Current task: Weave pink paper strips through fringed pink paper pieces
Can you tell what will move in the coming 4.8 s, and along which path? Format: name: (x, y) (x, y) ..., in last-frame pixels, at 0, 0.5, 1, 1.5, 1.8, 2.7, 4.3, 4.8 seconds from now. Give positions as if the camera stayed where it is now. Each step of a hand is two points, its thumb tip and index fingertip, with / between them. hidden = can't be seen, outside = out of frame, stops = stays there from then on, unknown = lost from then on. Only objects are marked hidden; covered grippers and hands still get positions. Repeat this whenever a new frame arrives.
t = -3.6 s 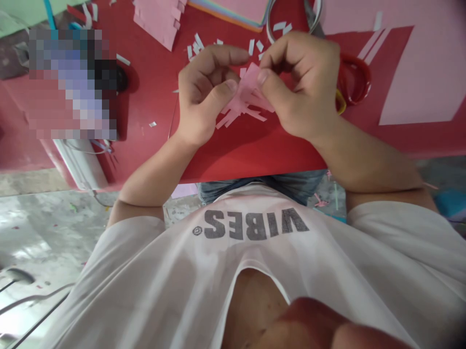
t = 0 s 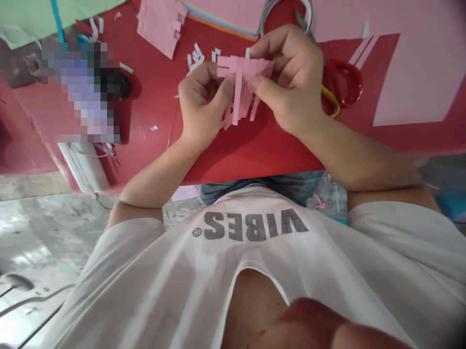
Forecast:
fringed pink paper weave: (242, 83) (240, 83) (240, 83) (241, 85) (239, 88) (242, 89) (238, 111) (240, 104)
white tape roll: (287, 19) (287, 19) (287, 19) (287, 19) (287, 19) (287, 19) (274, 9) (246, 53)
left hand: (234, 76)/(231, 82) (229, 70)/(225, 83) (230, 71)/(228, 82) (229, 72)/(227, 81) (237, 76)/(233, 89) (245, 88)/(235, 96) (239, 104)/(239, 98) (242, 101)/(242, 61)
right hand: (250, 87)/(255, 63) (249, 94)/(255, 56) (254, 81)/(253, 60) (250, 84)/(253, 60) (249, 83)/(251, 63) (248, 88)/(259, 71) (276, 44)/(278, 43) (257, 74)/(260, 67)

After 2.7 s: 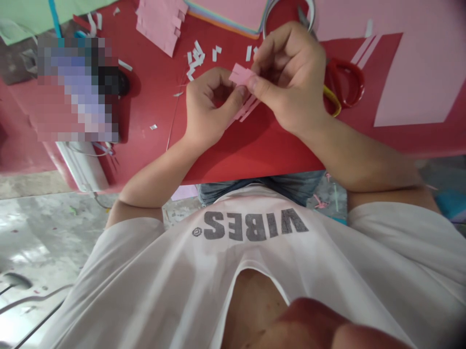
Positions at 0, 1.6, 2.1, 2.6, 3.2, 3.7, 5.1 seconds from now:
fringed pink paper weave: (243, 87) (239, 110) (242, 102) (238, 89) (240, 89) (234, 89) (245, 103)
white tape roll: (289, 16) (279, 6) (251, 51) (249, 52) (249, 54) (256, 65) (270, 29)
left hand: (247, 87)/(236, 95) (240, 103)/(240, 97) (244, 100)/(244, 59) (242, 89)/(235, 77) (244, 86)/(238, 88) (230, 79)/(240, 72) (245, 103)/(235, 24)
right hand: (249, 86)/(261, 69) (278, 41)/(280, 41) (259, 72)/(262, 65) (241, 98)/(259, 100) (236, 96)/(256, 100) (274, 66)/(260, 56) (257, 82)/(265, 59)

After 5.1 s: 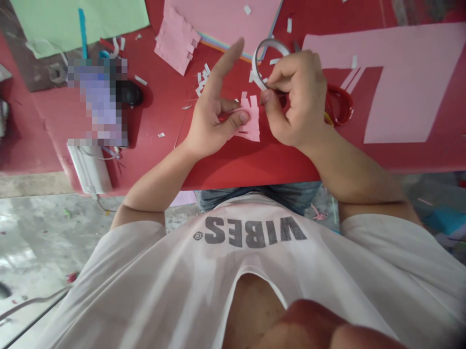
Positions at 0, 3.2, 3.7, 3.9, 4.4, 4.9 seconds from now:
fringed pink paper weave: (248, 119) hidden hidden hidden (245, 127) (241, 127)
white tape roll: (271, 64) (279, 111) (267, 115) (268, 96) (277, 90) hidden
right hand: (259, 103)/(267, 84) (278, 132)/(271, 111) (266, 129)/(270, 107) (275, 98)/(278, 95) (265, 92)/(263, 91) (254, 115)/(247, 114)

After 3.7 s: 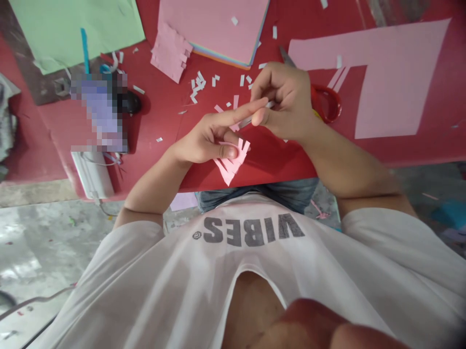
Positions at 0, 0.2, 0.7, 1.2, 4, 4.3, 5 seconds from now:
fringed pink paper weave: hidden hidden (238, 129) (235, 128) hidden hidden (229, 145)
white tape roll: (255, 115) (255, 98) (265, 92) hidden (277, 69) (279, 68) (288, 66)
right hand: (253, 129)/(258, 108) (259, 100)/(265, 97) (253, 94)/(252, 94) (246, 116)/(240, 116) (264, 78)/(262, 52) (266, 65)/(269, 57) (245, 102)/(251, 93)

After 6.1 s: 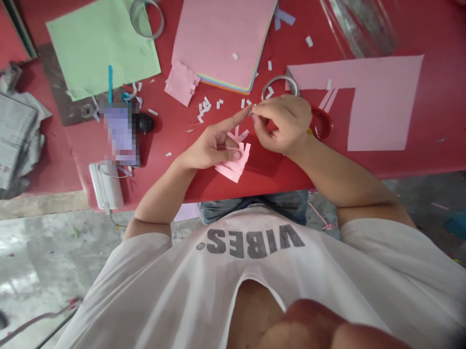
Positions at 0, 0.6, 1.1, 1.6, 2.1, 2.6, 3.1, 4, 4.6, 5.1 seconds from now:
fringed pink paper weave: (234, 163) (217, 147) (220, 149) (213, 152) (217, 150) (213, 150) (219, 148) (223, 150) (220, 154) (224, 160)
small white piece of tape: (251, 110) (251, 109) (249, 104) (247, 110) (249, 110) (243, 111) (246, 109) (251, 105) (252, 109) (251, 120)
left hand: (241, 159)/(246, 112) (223, 136)/(233, 92) (227, 138)/(242, 100) (221, 132)/(244, 110) (224, 135)/(248, 116) (221, 131)/(245, 114) (225, 129)/(249, 114) (229, 133)/(249, 114) (229, 137)/(250, 113) (232, 144)/(247, 120)
right hand: (255, 117)/(248, 112) (250, 116)/(254, 116) (252, 115)/(246, 109) (251, 114)/(246, 114) (252, 115)/(249, 116) (247, 119)/(242, 114) (265, 95)/(261, 101) (256, 102)/(257, 108) (252, 114)/(253, 108) (253, 120)/(251, 110)

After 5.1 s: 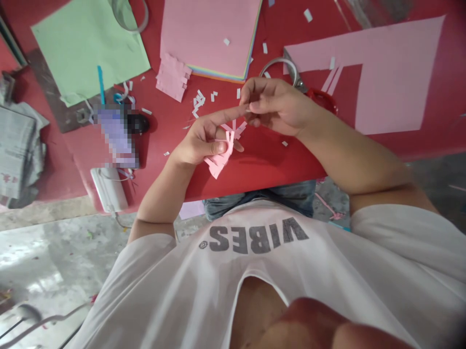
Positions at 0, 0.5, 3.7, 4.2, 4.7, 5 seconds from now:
fringed pink paper weave: (221, 155) (213, 145) hidden hidden hidden (235, 134)
small white piece of tape: (248, 110) (247, 97) (243, 96) (242, 99) (244, 99) (236, 110)
left hand: (228, 137)/(243, 110) (219, 120)/(238, 99) unknown
right hand: (250, 109)/(247, 99) (251, 101)/(254, 100) (243, 102)/(245, 99) (245, 101)/(246, 102) (245, 103)/(246, 104) (240, 119)/(241, 118)

